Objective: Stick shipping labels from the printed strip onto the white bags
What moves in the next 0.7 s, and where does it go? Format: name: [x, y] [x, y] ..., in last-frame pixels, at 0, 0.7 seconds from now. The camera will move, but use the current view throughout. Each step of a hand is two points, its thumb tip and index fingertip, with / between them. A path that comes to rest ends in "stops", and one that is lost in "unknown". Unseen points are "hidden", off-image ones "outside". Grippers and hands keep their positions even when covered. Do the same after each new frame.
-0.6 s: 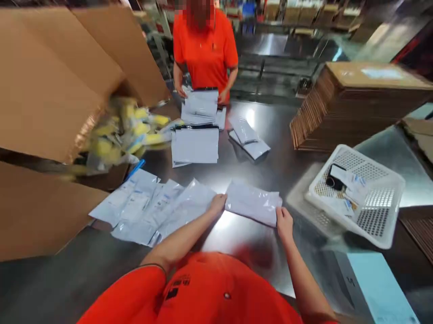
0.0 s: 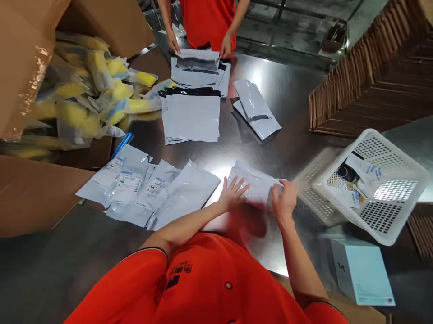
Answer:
left hand: [245, 199]/[249, 187] [236, 174]/[240, 179]
right hand: [273, 186]/[274, 182] [238, 173]/[239, 177]

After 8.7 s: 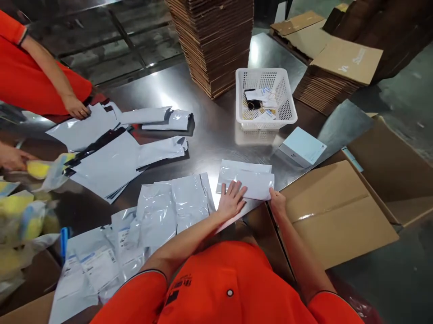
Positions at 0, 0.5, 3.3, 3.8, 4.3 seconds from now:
white plastic mailer bag: [246, 180] [248, 176] [231, 189] [225, 189] [225, 189]
left hand: [244, 201]/[246, 188] [241, 196]/[243, 183] [239, 218]/[247, 203] unknown
right hand: [272, 188]/[273, 198] [230, 170]/[229, 167] unknown

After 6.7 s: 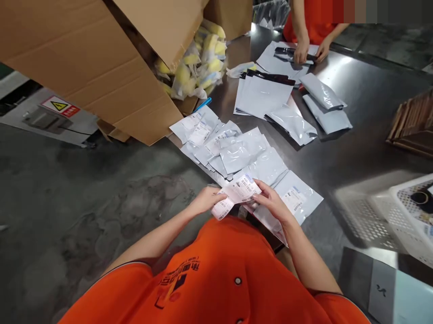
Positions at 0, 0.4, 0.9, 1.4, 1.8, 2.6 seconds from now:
white plastic mailer bag: [265, 169] [265, 169] [265, 169] [265, 169] [265, 169] [271, 178]
strip of printed shipping labels: [235, 193] [230, 201] [234, 197] [233, 198] [239, 201] [206, 177]
printed shipping label: hidden hidden hidden hidden [247, 189] [273, 170]
left hand: [226, 196]/[222, 203] [241, 190]/[234, 192] [239, 191]/[238, 190] [242, 189]/[233, 191] [245, 197]/[233, 197] [204, 181]/[205, 187]
right hand: [251, 193]/[247, 184] [245, 191]/[245, 194] [241, 189]/[241, 193] [247, 191]/[247, 191] [261, 187]/[259, 191] [244, 184]/[251, 173]

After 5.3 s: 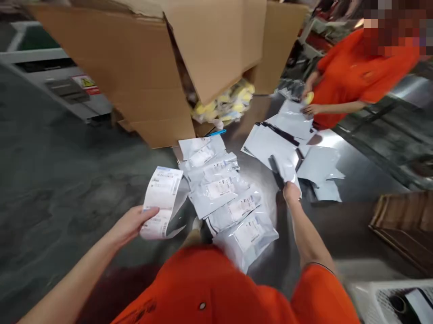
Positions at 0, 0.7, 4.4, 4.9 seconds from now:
strip of printed shipping labels: [161, 202] hidden [145, 188] [159, 179]
white plastic mailer bag: [287, 174] [227, 190] hidden hidden
white plastic mailer bag: [319, 164] [319, 164] hidden [224, 204]
right hand: [283, 181]/[284, 181] [220, 203]/[216, 180] unknown

